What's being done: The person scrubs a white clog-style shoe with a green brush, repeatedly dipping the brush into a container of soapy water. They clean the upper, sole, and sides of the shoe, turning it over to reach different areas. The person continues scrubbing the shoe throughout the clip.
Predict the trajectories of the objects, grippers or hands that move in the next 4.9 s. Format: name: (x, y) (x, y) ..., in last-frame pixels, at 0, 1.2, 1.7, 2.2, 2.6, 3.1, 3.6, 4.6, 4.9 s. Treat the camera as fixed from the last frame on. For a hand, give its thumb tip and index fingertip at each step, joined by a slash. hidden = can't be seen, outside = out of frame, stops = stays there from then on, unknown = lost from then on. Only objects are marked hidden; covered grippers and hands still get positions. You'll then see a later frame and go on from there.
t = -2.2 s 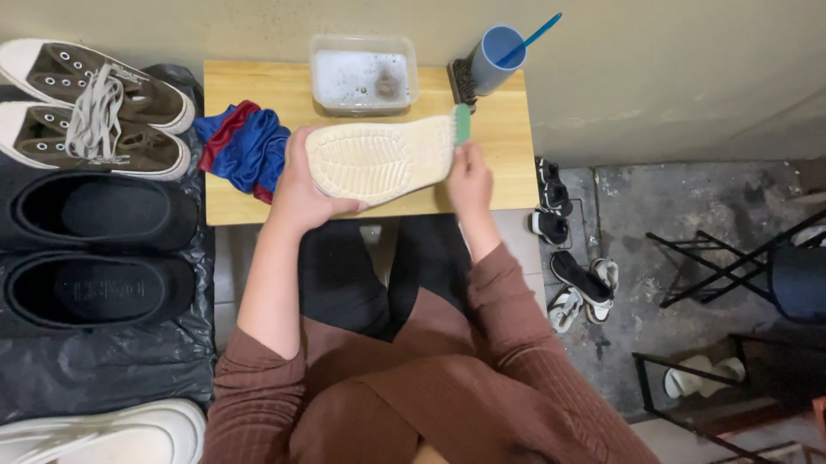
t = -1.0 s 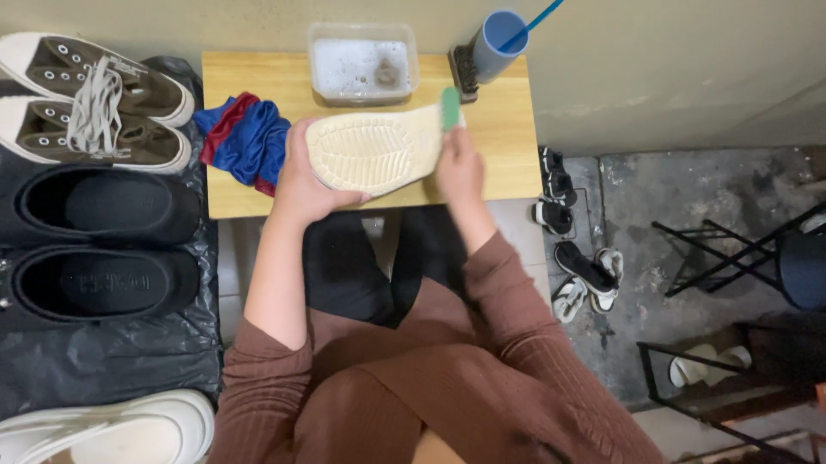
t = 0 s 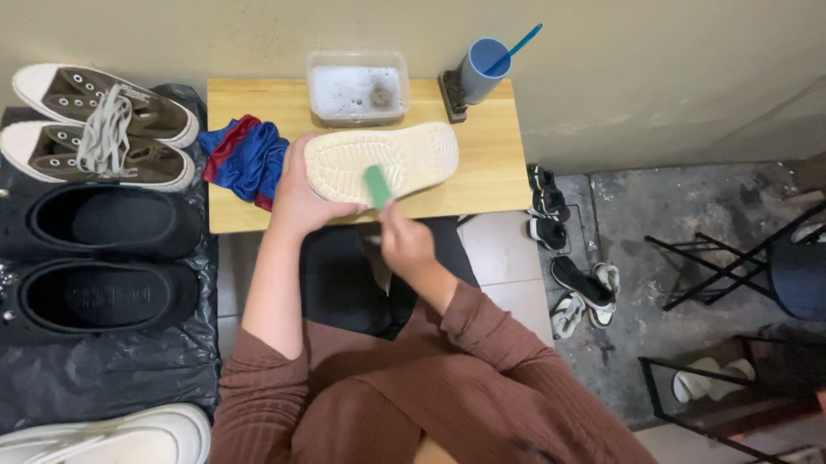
green scrub brush: (378, 191) (412, 155) (375, 179) (426, 172) (453, 157) (448, 156) (354, 179) (457, 156) (457, 149)
left hand: (362, 211)/(318, 136) (357, 223)/(334, 153) (341, 212)/(336, 166) (335, 211)/(348, 194) (336, 210)/(353, 199) (335, 205)/(353, 195) (337, 201)/(356, 196) (326, 202)/(330, 180) (332, 206)/(324, 171)
right hand: (386, 223)/(385, 206) (411, 182)/(411, 174) (381, 214)/(381, 197) (434, 196)/(432, 189) (457, 181)/(458, 173) (446, 182)/(445, 178) (362, 214)/(362, 203) (454, 183)/(457, 176) (461, 166)/(462, 160)

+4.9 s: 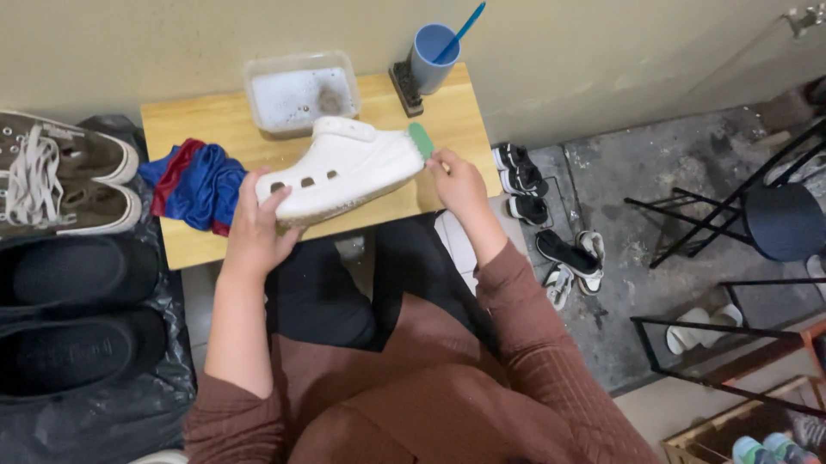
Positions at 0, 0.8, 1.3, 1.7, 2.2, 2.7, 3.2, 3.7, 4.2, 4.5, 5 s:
green scrub brush: (423, 144) (434, 146) (425, 131) (413, 131) (377, 152) (403, 135) (356, 183) (338, 92) (339, 92) (336, 94) (338, 87)
left hand: (303, 221)/(287, 189) (313, 198)/(274, 172) (320, 200)/(279, 175) (325, 204)/(281, 181) (324, 204)/(279, 178) (323, 201)/(281, 176) (321, 202)/(280, 173) (321, 204)/(282, 178) (318, 200)/(279, 175) stops
right hand: (430, 162)/(430, 156) (443, 154)/(442, 154) (440, 147)/(439, 148) (422, 150)/(424, 143) (389, 182)/(389, 169) (407, 159)/(412, 147) (369, 214)/(368, 200) (347, 99)/(351, 96) (353, 99)/(356, 97) stops

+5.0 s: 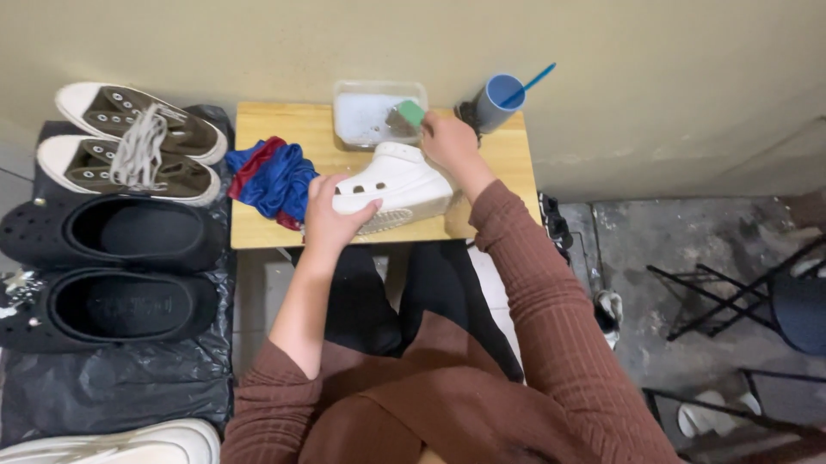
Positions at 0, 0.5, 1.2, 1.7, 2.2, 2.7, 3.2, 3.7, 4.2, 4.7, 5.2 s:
green scrub brush: (412, 115) (424, 103) (427, 173) (417, 184) (401, 201) (406, 194) (423, 180) (402, 204) (408, 208) (468, 190) (463, 185)
left hand: (376, 208)/(346, 179) (378, 203)/(325, 176) (390, 203)/(339, 161) (388, 210)/(338, 164) (390, 213)/(339, 166) (352, 187)/(339, 173) (340, 184)/(336, 171) (341, 183)/(335, 171) (369, 201)/(333, 172) (365, 207)/(331, 183) (362, 207)/(329, 182)
right hand: (425, 128)/(424, 124) (437, 113)/(438, 117) (432, 201)/(432, 198) (419, 216)/(418, 211) (402, 231)/(404, 221) (414, 226)/(416, 216) (423, 207)/(426, 202) (404, 237)/(406, 235) (414, 239)/(416, 232) (473, 212)/(472, 208) (465, 207)/(466, 207)

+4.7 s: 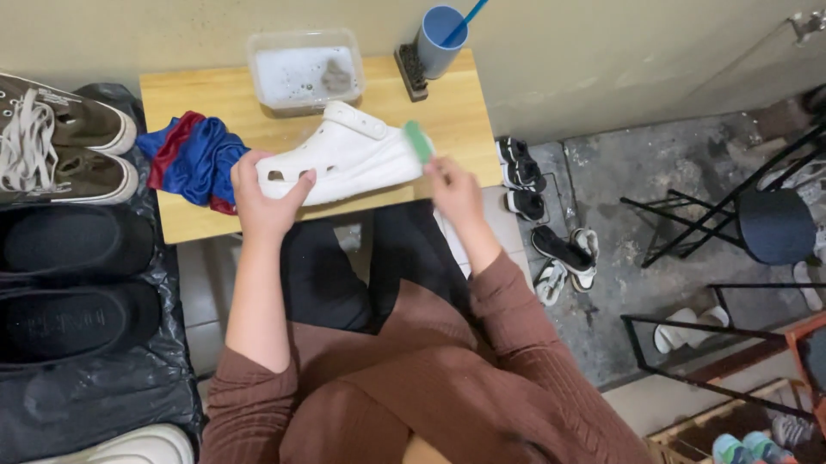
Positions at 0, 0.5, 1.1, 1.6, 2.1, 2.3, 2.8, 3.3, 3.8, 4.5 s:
green scrub brush: (419, 146) (413, 142) (438, 141) (394, 165) (405, 163) (405, 161) (366, 168) (404, 139) (431, 128) (347, 173)
left hand: (310, 179)/(267, 156) (307, 179)/(266, 156) (308, 179)/(267, 154) (301, 172)/(259, 153) (298, 168)/(256, 149) (295, 165)/(256, 148) (299, 170)/(258, 150) (302, 166)/(259, 148) stops
right hand: (428, 169)/(427, 165) (418, 165)/(420, 164) (445, 160)/(447, 161) (403, 195)/(406, 184) (415, 192)/(415, 178) (407, 194)/(409, 185) (382, 201)/(381, 193) (411, 175)/(410, 161) (434, 156)/(436, 152) (362, 211)/(354, 189)

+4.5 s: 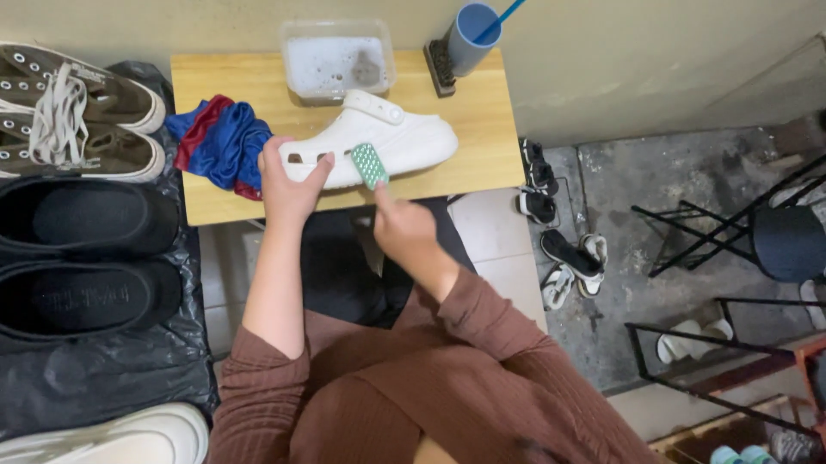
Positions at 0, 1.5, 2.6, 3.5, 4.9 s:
green scrub brush: (370, 169) (442, 124) (440, 119) (433, 128) (394, 132)
right hand: (382, 209)/(376, 185) (440, 160)/(440, 147) (442, 146)/(444, 141) (451, 127)/(449, 121) (412, 130)/(414, 122)

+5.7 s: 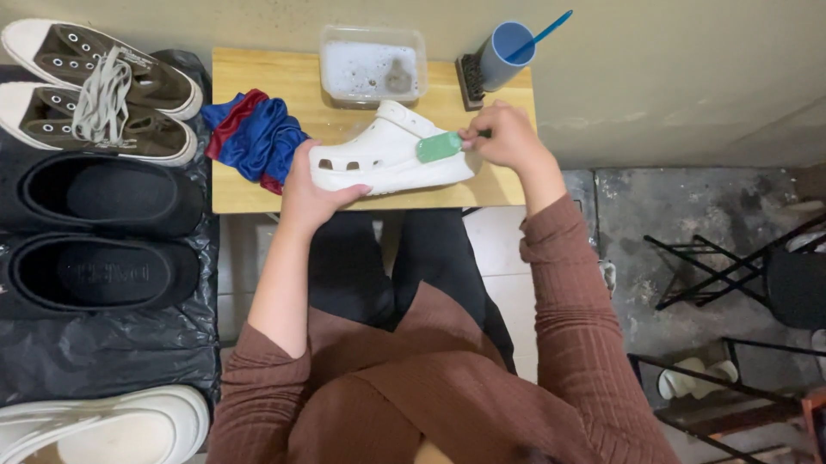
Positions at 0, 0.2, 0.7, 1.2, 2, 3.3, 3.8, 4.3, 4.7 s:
green scrub brush: (443, 146) (367, 162) (349, 163) (338, 154) (376, 148) (339, 149) (345, 149) (338, 145) (344, 134)
right hand: (467, 145)/(466, 140) (386, 164)/(388, 160) (373, 163)/(373, 161) (365, 154)/(365, 153) (397, 150)/(398, 146) (362, 154)/(364, 151) (369, 152)/(372, 150) (361, 151)/(367, 148) (369, 144)/(370, 144)

